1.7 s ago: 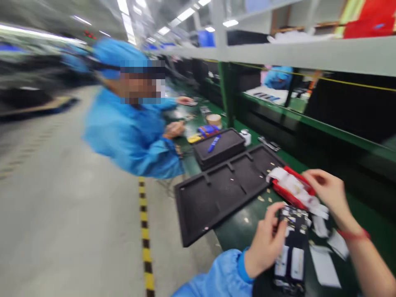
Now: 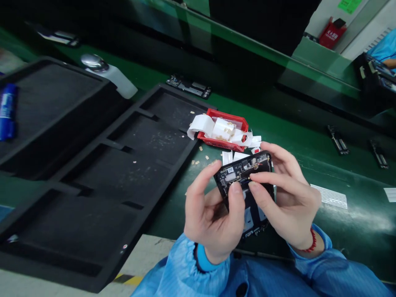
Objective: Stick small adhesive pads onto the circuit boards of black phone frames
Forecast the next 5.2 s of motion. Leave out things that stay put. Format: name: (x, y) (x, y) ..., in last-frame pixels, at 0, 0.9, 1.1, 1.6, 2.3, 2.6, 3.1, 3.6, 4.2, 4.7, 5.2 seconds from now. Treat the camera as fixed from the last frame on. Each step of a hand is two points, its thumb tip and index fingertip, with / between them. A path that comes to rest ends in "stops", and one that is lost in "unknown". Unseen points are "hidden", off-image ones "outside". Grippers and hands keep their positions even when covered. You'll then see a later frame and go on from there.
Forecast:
black phone frame: (246, 195) (246, 202) (240, 204) (201, 204) (253, 218) (255, 219) (252, 216) (238, 223) (244, 235) (246, 217) (245, 192)
white adhesive pad backing sheet: hidden hidden hidden (265, 179) (279, 213) (277, 210) (275, 209) hidden hidden (273, 195) (273, 195)
left hand: (234, 179)/(220, 161) (235, 179)/(225, 156) (235, 182)/(224, 167) (196, 185)/(180, 168) (255, 191)/(258, 195) (256, 191)/(259, 194) (253, 188)/(256, 191) (246, 202)/(251, 179) (253, 213)/(255, 187) (251, 184)/(242, 181) (228, 184)/(238, 171)
right hand: (250, 184)/(247, 182) (245, 178)/(262, 162) (236, 183)/(248, 172) (265, 174)/(262, 171) (267, 191)/(264, 193) (271, 191)/(267, 194) (275, 192)/(272, 198) (258, 176)/(254, 183) (258, 183)/(256, 189) (259, 182)/(267, 188) (251, 199)/(262, 195)

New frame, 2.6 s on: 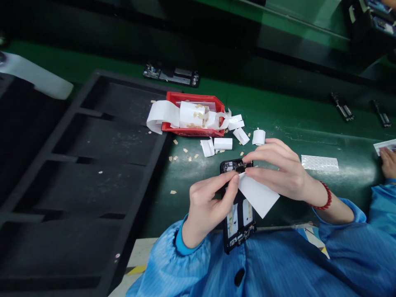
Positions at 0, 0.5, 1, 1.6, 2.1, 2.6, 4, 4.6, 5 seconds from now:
black phone frame: (238, 205) (236, 202) (222, 213) (226, 226) (227, 206) (227, 180) (221, 169) stops
white adhesive pad backing sheet: (258, 193) (256, 193) hidden hidden (245, 180) stops
left hand: (237, 177)/(242, 179) (234, 174)/(238, 176) (229, 189)/(230, 164) (237, 200)/(232, 173) (227, 170)/(221, 169) (205, 175)/(216, 158) (216, 179)/(218, 144) (214, 181)/(217, 145) (216, 181)/(218, 148)
right hand: (252, 173)/(249, 177) (257, 174)/(255, 180) (232, 161)/(230, 169) (227, 170)/(227, 177) (226, 170)/(237, 174) (224, 189)/(236, 182) (216, 184)/(226, 193) (217, 187)/(224, 195) (217, 189)/(226, 197)

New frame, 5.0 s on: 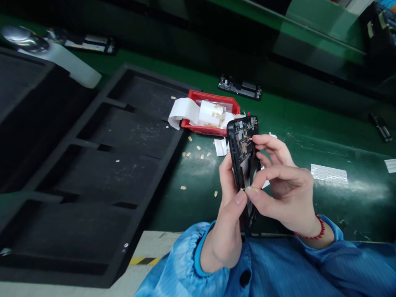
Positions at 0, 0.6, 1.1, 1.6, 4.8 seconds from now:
black phone frame: (245, 172) (238, 170) (230, 173) (242, 177) (357, 119)
black phone frame: (240, 87) (240, 87) (240, 87) (240, 87) (283, 168)
left hand: (243, 182)/(242, 149) (232, 180)/(233, 150) (211, 190)/(220, 154) (219, 191)/(232, 161) (272, 173)/(249, 151)
right hand: (241, 189)/(251, 199) (247, 195)/(240, 201) (242, 193)/(229, 195) (247, 196)/(231, 188) (273, 164)/(271, 152)

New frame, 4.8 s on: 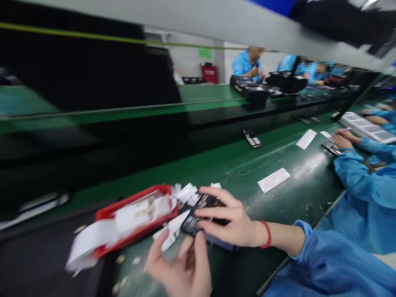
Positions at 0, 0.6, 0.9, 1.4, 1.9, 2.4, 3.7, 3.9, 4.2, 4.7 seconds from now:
black phone frame: (209, 221) (195, 236) (191, 243) (185, 249) (159, 288) outside outside outside stops
left hand: (200, 236)/(171, 235) (186, 244)/(193, 238) (189, 243)/(193, 241) (183, 250)/(191, 246) (142, 291)/(150, 284) outside outside outside outside outside
right hand: (195, 228)/(189, 220) (196, 233)/(190, 234) (192, 235)/(183, 241) (183, 239)/(186, 241) (117, 223)/(127, 224) (106, 218)/(108, 219) (133, 292)/outside (130, 295)/outside outside (131, 296)/outside

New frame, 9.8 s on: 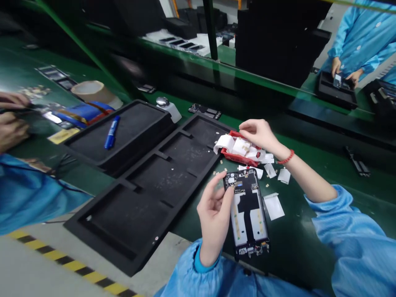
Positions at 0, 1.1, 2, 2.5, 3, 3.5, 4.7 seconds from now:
black phone frame: (247, 213) (258, 202) (257, 198) (257, 200) (258, 201) (252, 208) (256, 208)
white adhesive pad backing sheet: (273, 206) hidden hidden hidden hidden hidden (278, 226)
left hand: (234, 185)/(226, 174) (250, 188)/(238, 173) (249, 191)/(236, 174) (249, 189)/(236, 172) (247, 185)/(240, 166) (249, 196)/(242, 179) (264, 205)/(265, 206)
right hand: (241, 133)/(238, 134) (262, 191)/(262, 197) (264, 193)/(262, 194) (257, 188)/(264, 187) (264, 182)/(266, 177) (259, 193)/(258, 189) (278, 203)/(275, 207)

